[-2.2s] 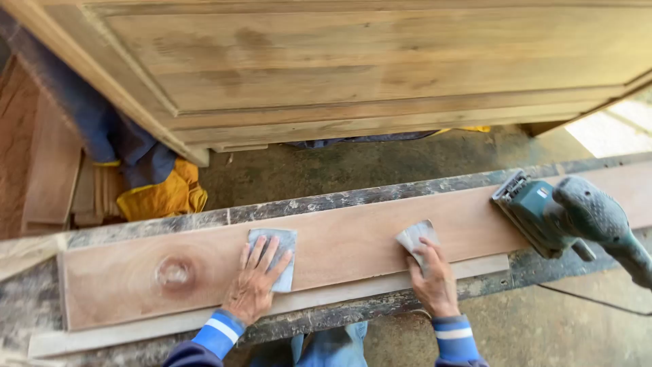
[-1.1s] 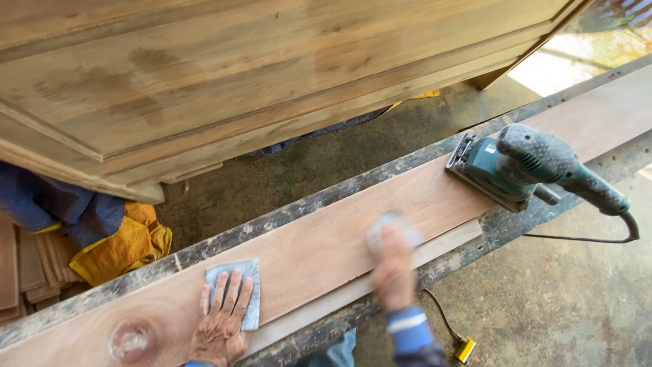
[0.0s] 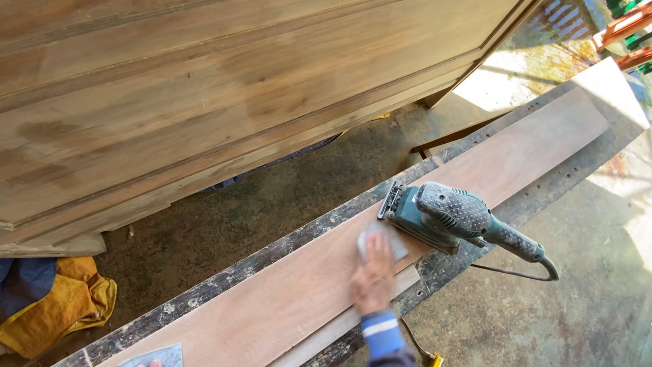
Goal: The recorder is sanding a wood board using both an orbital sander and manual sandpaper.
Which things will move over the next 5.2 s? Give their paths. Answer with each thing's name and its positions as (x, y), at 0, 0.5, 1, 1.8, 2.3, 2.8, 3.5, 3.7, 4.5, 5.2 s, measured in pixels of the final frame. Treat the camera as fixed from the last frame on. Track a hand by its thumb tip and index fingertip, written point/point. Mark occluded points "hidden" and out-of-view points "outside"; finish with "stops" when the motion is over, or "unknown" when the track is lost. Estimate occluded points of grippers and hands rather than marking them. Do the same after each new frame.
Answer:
folded gray-blue sandpaper: hidden outside outside outside outside (303, 294) (250, 308) (252, 306) outside outside
folded gray-blue sandpaper: (381, 244) (364, 279) (343, 251) (294, 269) (311, 326) (364, 291) (335, 291) (383, 232) outside outside
right hand: (361, 250)/(370, 232) (343, 297)/(350, 270) (319, 263)/(329, 246) (285, 289)/(285, 263) (317, 348)/(303, 322) (350, 309)/(347, 285) (319, 308)/(324, 286) (358, 241)/(362, 222) outside outside

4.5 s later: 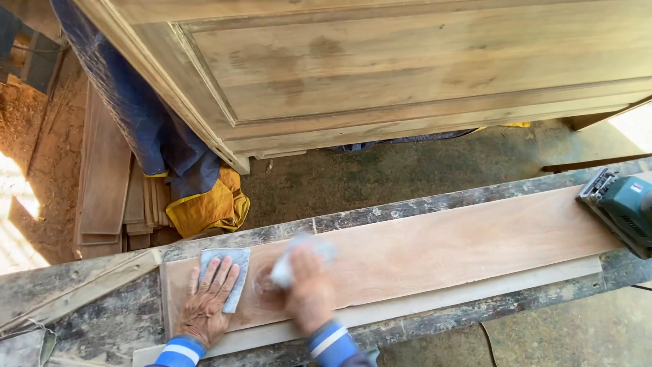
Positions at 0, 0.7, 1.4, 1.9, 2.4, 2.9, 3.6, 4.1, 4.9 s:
folded gray-blue sandpaper: (222, 278) (212, 277) (210, 275) (423, 266) (327, 275) (325, 275) (224, 271) (174, 275) (168, 279)
folded gray-blue sandpaper: (303, 260) (337, 287) (482, 263) (534, 226) (508, 212) (468, 215) (486, 216) (308, 248) (408, 275)
left hand: (231, 299)/(236, 266) (218, 299)/(225, 267) (224, 295)/(224, 265) (418, 282)/(437, 262) (328, 298)/(339, 268) (326, 297)/(337, 269) (249, 287)/(240, 259) (202, 293)/(176, 261) (196, 298)/(175, 266)
right hand: (299, 283)/(294, 254) (344, 314)/(329, 280) (457, 261)/(471, 248) (511, 229)/(519, 215) (499, 227)/(490, 206) (454, 235)/(461, 208) (461, 228)/(462, 209) (310, 266)/(295, 247) (390, 281)/(387, 263)

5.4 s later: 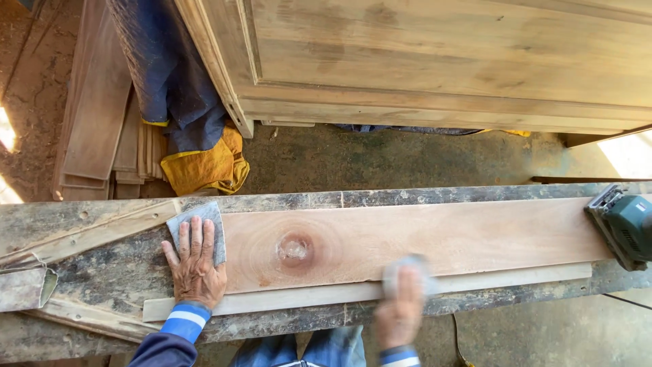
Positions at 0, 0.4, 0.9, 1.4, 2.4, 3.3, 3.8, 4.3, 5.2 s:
folded gray-blue sandpaper: (198, 232) (198, 231) (188, 245) (197, 257) (192, 261) (171, 286) (166, 288) (163, 289) (151, 284)
folded gray-blue sandpaper: (409, 278) (498, 254) (428, 229) (377, 259) (482, 248) (205, 232) (197, 217) (190, 220) (408, 230)
left hand: (222, 254)/(209, 220) (221, 254)/(207, 220) (224, 256)/(197, 234) (230, 256)/(198, 246) (226, 260)/(193, 248) (205, 280)/(164, 273) (209, 286)/(156, 277) (202, 285)/(154, 277) (182, 278)/(151, 271)
right hand: (398, 293)/(394, 266) (465, 250)/(467, 243) (426, 251)/(419, 223) (396, 275)/(377, 250) (467, 265)/(468, 245) (225, 251)/(186, 238) (214, 244)/(181, 223) (204, 240)/(171, 221) (408, 252)/(397, 226)

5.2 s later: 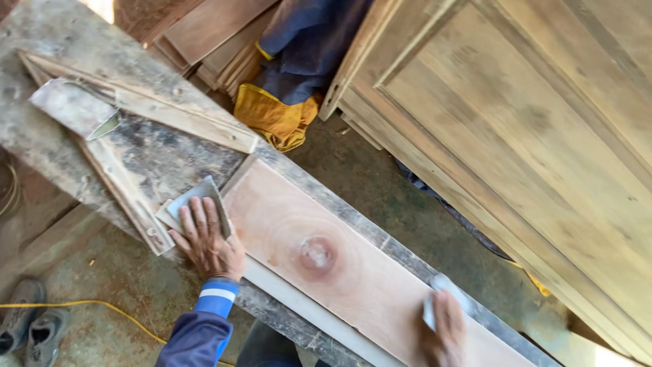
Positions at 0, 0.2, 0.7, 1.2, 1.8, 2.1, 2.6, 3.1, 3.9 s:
folded gray-blue sandpaper: (200, 209) (197, 208) (191, 218) (184, 217) (197, 219) (191, 216) (181, 218) (180, 228) (176, 235)
folded gray-blue sandpaper: (446, 303) (436, 289) (561, 361) (564, 366) (256, 189) (318, 256) (291, 253) (286, 266) (241, 238)
left hand: (228, 220)/(207, 198) (227, 222)/(203, 200) (217, 228)/(191, 206) (212, 229)/(186, 208) (225, 235)/(202, 208) (221, 230)/(195, 208) (210, 230)/(183, 211) (191, 241)/(172, 219) (185, 246)/(173, 222)
right hand: (432, 322)/(439, 294) (411, 303)/(429, 282) outside/(546, 343) (538, 363)/(557, 352) (245, 217)/(237, 184) (303, 278)/(298, 243) (288, 279)/(268, 243) (291, 285)/(267, 264) (243, 262)/(218, 236)

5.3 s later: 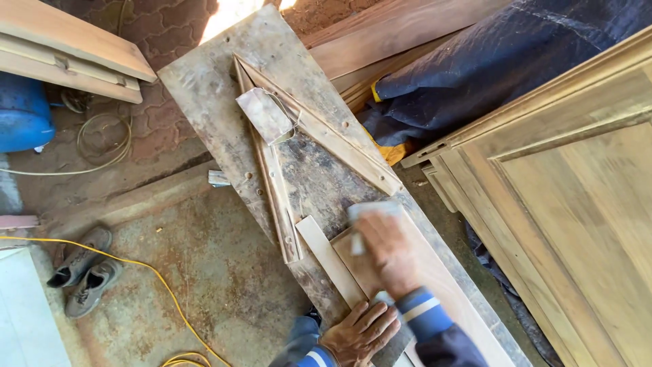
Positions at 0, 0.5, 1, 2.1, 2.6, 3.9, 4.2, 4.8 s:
folded gray-blue sandpaper: (391, 328) (388, 324) (385, 320) hidden (381, 344) (353, 219) (355, 220) (441, 261)
folded gray-blue sandpaper: (373, 224) (356, 236) (386, 210) (368, 228) (354, 230) outside outside outside
left hand: (382, 355)/(395, 327) (377, 350)/(388, 323) (377, 349)/(388, 321) (385, 347)/(398, 318) (377, 337)/(396, 310) (359, 242)/(360, 211) (364, 244)/(362, 214) (435, 287)/(455, 258)
right hand: (370, 240)/(359, 222) (354, 249)/(345, 227) (371, 226)/(363, 209) (357, 252)/(347, 228) (364, 242)/(349, 225) outside outside outside

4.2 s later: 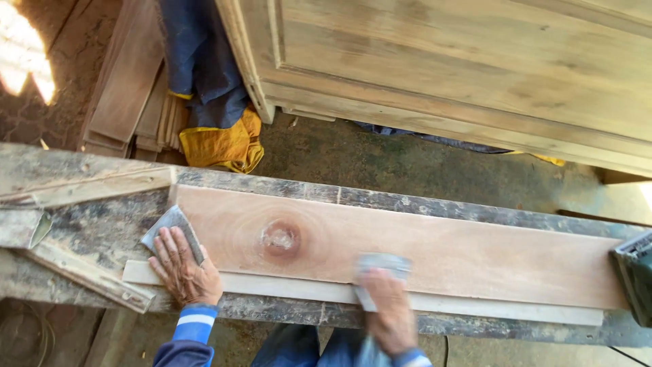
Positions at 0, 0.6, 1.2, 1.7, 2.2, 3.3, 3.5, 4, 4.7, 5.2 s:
folded gray-blue sandpaper: (173, 236) (278, 200) (287, 200) (277, 198) (272, 196) (271, 195) (270, 199) (274, 192) (384, 215) (355, 212)
folded gray-blue sandpaper: (381, 278) (409, 269) (376, 266) (344, 256) (351, 266) (472, 272) (369, 265) (520, 280) (482, 277) (586, 285)
left hand: (204, 244)/(176, 225) (300, 221)/(284, 190) (307, 221)/(293, 188) (295, 216)/(282, 185) (289, 213)/(277, 181) (292, 214)/(280, 182) (293, 217)/(278, 188) (295, 214)/(279, 184) (386, 241)/(395, 210) (361, 226)/(362, 203)
right hand: (378, 297)/(363, 274) (399, 288)/(399, 262) (388, 300)/(363, 267) (352, 287)/(331, 262) (357, 297)/(331, 272) (452, 297)/(453, 272) (370, 297)/(352, 263) (490, 288)/(497, 265) (476, 299)/(477, 265) (640, 298)/outside

